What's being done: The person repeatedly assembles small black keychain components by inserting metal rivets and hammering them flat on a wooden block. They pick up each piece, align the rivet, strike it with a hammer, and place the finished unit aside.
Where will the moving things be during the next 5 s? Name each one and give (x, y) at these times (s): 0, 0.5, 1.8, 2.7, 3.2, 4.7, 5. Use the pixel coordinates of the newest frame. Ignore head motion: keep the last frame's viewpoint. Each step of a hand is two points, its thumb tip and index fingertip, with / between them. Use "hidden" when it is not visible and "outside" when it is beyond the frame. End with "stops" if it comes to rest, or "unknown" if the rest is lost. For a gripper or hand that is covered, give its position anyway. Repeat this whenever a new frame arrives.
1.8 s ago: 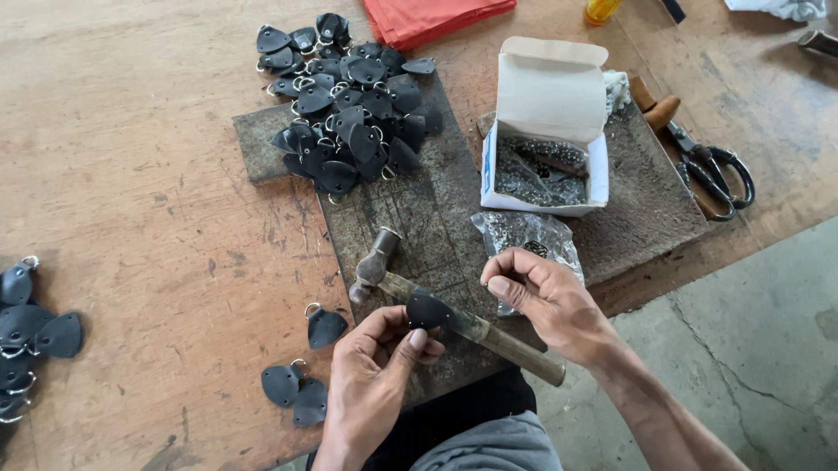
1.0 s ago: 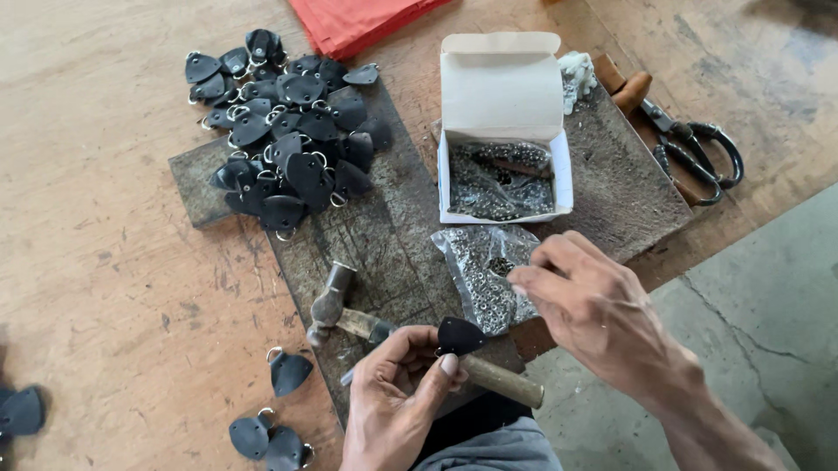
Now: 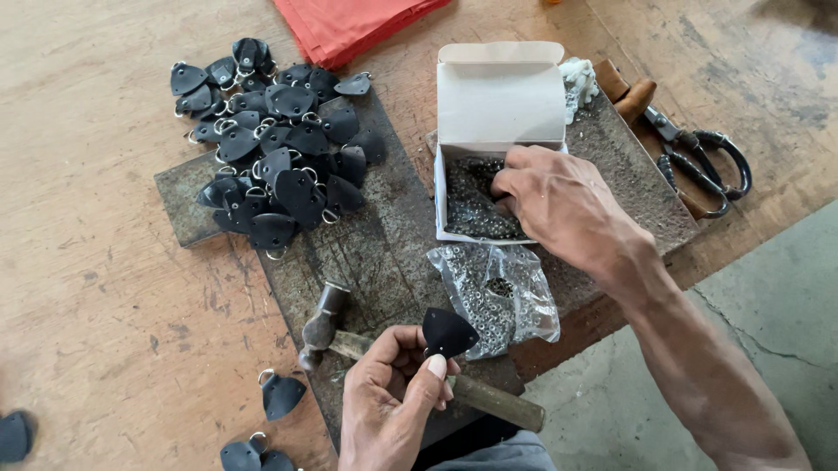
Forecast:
ball-peen hammer: (380, 356) (380, 356) (380, 356) (380, 356) (380, 356) (397, 319) (404, 301)
metal rivet punch: (344, 401) (344, 401) (344, 401) (323, 405) (347, 392) (382, 400) (398, 395)
black leather keychain piece: (448, 332) (436, 338) (454, 374) (410, 378) (407, 361) (413, 387) (413, 387)
left hand: (436, 360)/(441, 347) (430, 354)/(433, 342) (446, 405)/(436, 380) (386, 386)/(381, 366) (393, 367)/(381, 362) (408, 378)/(399, 368) (408, 382)/(407, 362)
right hand: (520, 187)/(503, 189) (518, 183)/(509, 185) (460, 379)/(458, 347) (441, 416)/(429, 393) (426, 389)/(417, 380) (416, 312)/(417, 276) (379, 280)/(392, 254)

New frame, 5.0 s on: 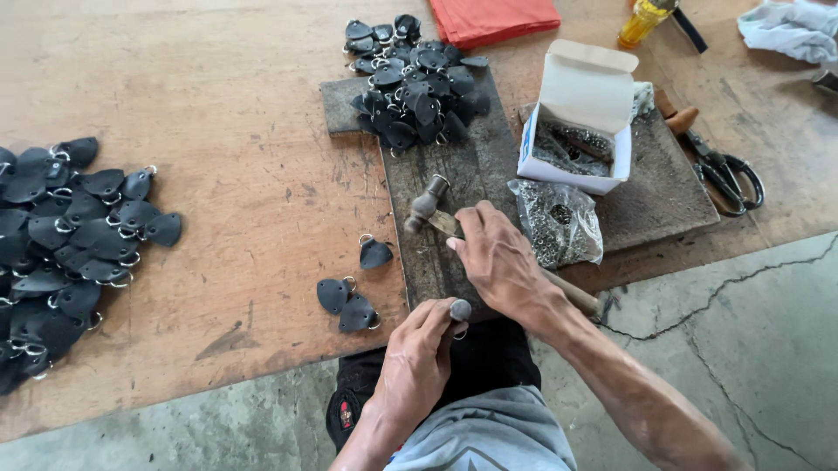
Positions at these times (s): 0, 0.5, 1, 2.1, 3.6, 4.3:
ball-peen hammer: (478, 245) (572, 289) (539, 308) (524, 247) stops
metal rivet punch: (458, 315) (469, 310) (464, 311) (434, 282) (464, 266) (464, 266)
black leather keychain piece: (461, 328) hidden hidden (460, 328) (404, 122) (404, 122)
black leather keychain piece: (375, 254) (375, 254) (375, 254) (375, 254) (432, 259) (496, 273)
left hand: (454, 327)/(461, 305) (467, 319)/(469, 301) (463, 320)/(467, 304) (451, 311)/(444, 299) (417, 308)/(418, 290) (476, 326)/(476, 307)
right hand: (448, 240)/(462, 224) (599, 327)/(590, 315) (545, 337)/(539, 319) (464, 354)/(472, 329) (585, 273)/(579, 263) (562, 272)/(564, 261)

